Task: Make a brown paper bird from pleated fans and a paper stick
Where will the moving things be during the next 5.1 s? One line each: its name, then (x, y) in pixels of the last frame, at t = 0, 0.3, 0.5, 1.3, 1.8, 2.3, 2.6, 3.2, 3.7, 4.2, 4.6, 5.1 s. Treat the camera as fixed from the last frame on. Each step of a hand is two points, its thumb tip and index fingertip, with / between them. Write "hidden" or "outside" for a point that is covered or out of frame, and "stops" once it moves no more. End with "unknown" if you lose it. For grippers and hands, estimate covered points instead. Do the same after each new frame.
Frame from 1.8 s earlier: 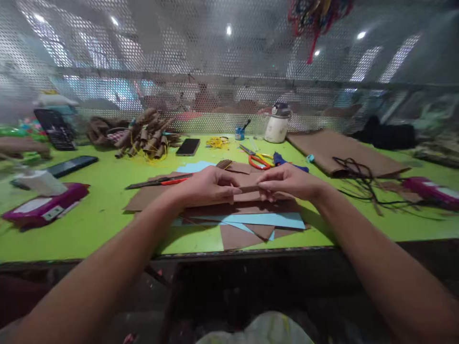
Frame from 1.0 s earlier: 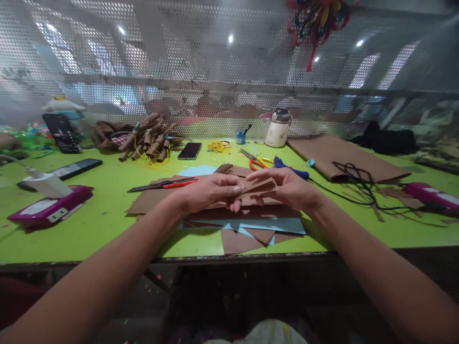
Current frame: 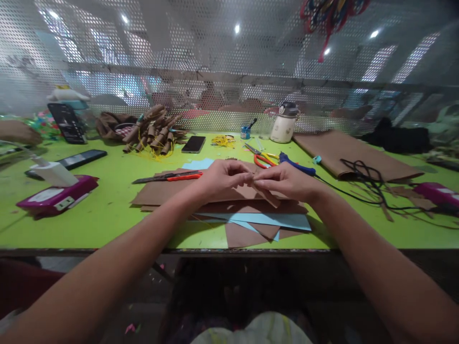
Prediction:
pleated brown paper strip: (261, 188) (252, 182) (244, 188) (246, 197) (249, 197) (249, 197) (250, 197) (249, 198) (249, 198) (249, 185) (250, 180) (252, 181)
left hand: (254, 178)/(253, 180) (245, 179)/(246, 182) (238, 185)/(237, 188) (242, 193)/(242, 195) (240, 193)/(241, 198) (235, 191)/(234, 198) (242, 192)/(238, 196) (234, 196)/(234, 200) (236, 199)/(235, 201) (250, 182)/(245, 202) (248, 184)/(246, 192) (251, 184)/(252, 186)
right hand: (257, 186)/(249, 192) (256, 185)/(249, 184) (253, 187)/(250, 188) (253, 195)/(251, 195) (256, 194)/(253, 196) (264, 194)/(262, 197) (256, 193)/(258, 195) (266, 194)/(265, 198) (264, 197)/(266, 200) (261, 184)/(257, 189) (263, 181)/(253, 169) (257, 174)/(259, 183)

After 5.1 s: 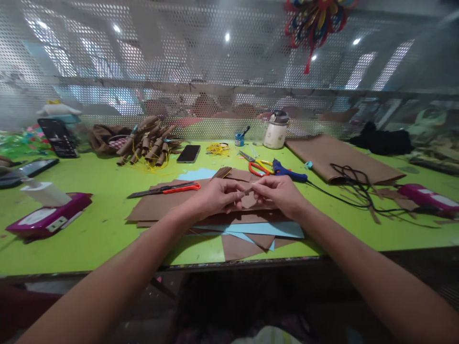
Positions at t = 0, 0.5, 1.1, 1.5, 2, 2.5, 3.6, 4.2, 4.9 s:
pleated brown paper strip: (247, 192) (248, 190) (250, 182) (249, 182) (251, 181) (250, 182) (219, 173) (223, 173) hidden
small brown paper sheet: (240, 175) (240, 175) (240, 175) (240, 175) (240, 175) (240, 175) (236, 173) (254, 154) (239, 190)
left hand: (246, 195)/(248, 197) (249, 194)/(248, 201) (242, 191)/(240, 198) (240, 190)/(244, 185) (239, 195)/(246, 184) (239, 191)/(242, 185) (225, 180)/(219, 169) (231, 189)/(225, 181) (237, 174)/(236, 163)
right hand: (251, 186)/(254, 194) (255, 187)/(254, 187) (263, 174)/(260, 178) (262, 173)/(255, 173) (264, 171)/(255, 172) (267, 165)/(256, 170) (245, 179)/(246, 181) (263, 159)/(261, 160) (254, 179)/(251, 177)

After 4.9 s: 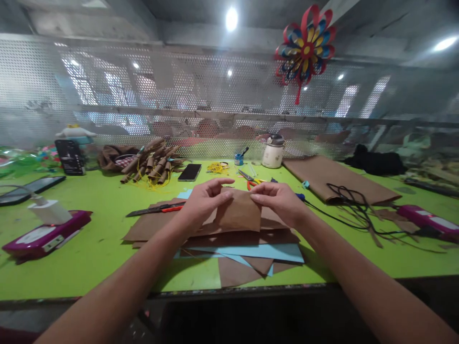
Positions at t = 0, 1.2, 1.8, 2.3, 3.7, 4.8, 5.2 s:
small brown paper sheet: (239, 210) (242, 210) (246, 213) (248, 217) (248, 225) stops
left hand: (236, 194)/(236, 183) (233, 192)/(234, 193) (239, 200)/(239, 200) (238, 203)/(245, 197) (247, 210)/(248, 221) (245, 208)/(241, 220) (247, 209)/(243, 222)
right hand: (252, 199)/(250, 197) (256, 195)/(251, 189) (252, 201)/(252, 194) (252, 201)/(252, 195) (250, 205)/(247, 206) (250, 198)/(249, 203) (248, 203)/(251, 205)

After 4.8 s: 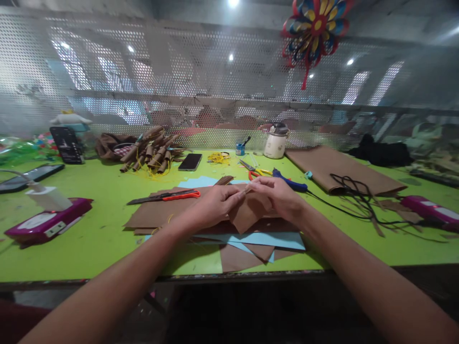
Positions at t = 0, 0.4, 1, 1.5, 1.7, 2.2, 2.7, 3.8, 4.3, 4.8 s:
small brown paper sheet: (250, 211) (250, 213) (256, 205) (255, 201) (256, 196) (252, 193) (246, 213) (246, 212) (245, 214) (249, 211)
left hand: (246, 196)/(242, 208) (248, 197)/(243, 210) (247, 199)/(239, 207) (241, 191)/(233, 194) (238, 188)/(233, 191) (242, 190)/(244, 197) (242, 199)/(238, 203) (246, 197)/(246, 207) (245, 199)/(238, 212) (244, 198)/(246, 203)
right hand: (251, 186)/(250, 191) (248, 191)/(252, 193) (256, 182)/(253, 188) (259, 176)/(254, 184) (267, 170)/(259, 172) (258, 187)/(255, 191) (249, 200)/(247, 200) (250, 198)/(246, 195) (250, 196)/(251, 201) (250, 197)/(252, 197)

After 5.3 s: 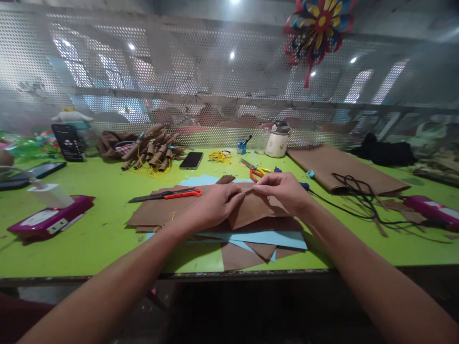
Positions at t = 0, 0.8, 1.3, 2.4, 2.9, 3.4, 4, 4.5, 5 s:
small brown paper sheet: (251, 208) (252, 207) (254, 207) (264, 196) (247, 190) (245, 210) (242, 211) (245, 212) (245, 212)
left hand: (245, 196)/(242, 205) (244, 196)/(240, 204) (246, 195)/(239, 207) (245, 191)/(238, 200) (244, 193)/(245, 195) (243, 200)/(241, 200) (241, 190)/(239, 207) (245, 197)/(244, 207) (244, 196)/(244, 205)
right hand: (254, 190)/(256, 193) (250, 190)/(252, 192) (252, 189)/(255, 191) (266, 180)/(260, 173) (261, 187)/(260, 187) (249, 200)/(248, 200) (251, 201)/(243, 199) (251, 199)/(246, 196) (249, 196)/(252, 202)

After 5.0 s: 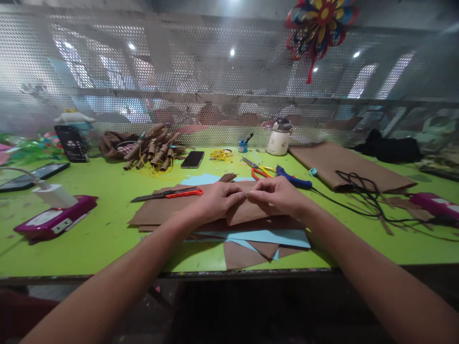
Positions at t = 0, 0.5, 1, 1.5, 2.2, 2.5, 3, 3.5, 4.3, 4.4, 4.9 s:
small brown paper sheet: (247, 210) (249, 208) (252, 208) (252, 204) (254, 200) (251, 198) (247, 201) (248, 196) (245, 196) (245, 196) (240, 203)
left hand: (246, 195)/(246, 204) (246, 201)/(242, 205) (247, 199)/(241, 210) (243, 199)/(240, 206) (246, 194)/(234, 205) (240, 192)/(241, 198) (243, 189)/(232, 202) (249, 195)/(247, 202) (242, 189)/(238, 189) (241, 189)/(237, 189) (244, 189)/(237, 204)
right hand: (251, 194)/(254, 201) (252, 191)/(255, 200) (252, 195)/(253, 199) (254, 189)/(255, 194) (260, 186)/(254, 190) (261, 186)/(250, 185) (256, 187)/(246, 186) (256, 199)/(248, 196) (253, 191)/(248, 188) (254, 190)/(248, 187) (249, 196)/(240, 191)

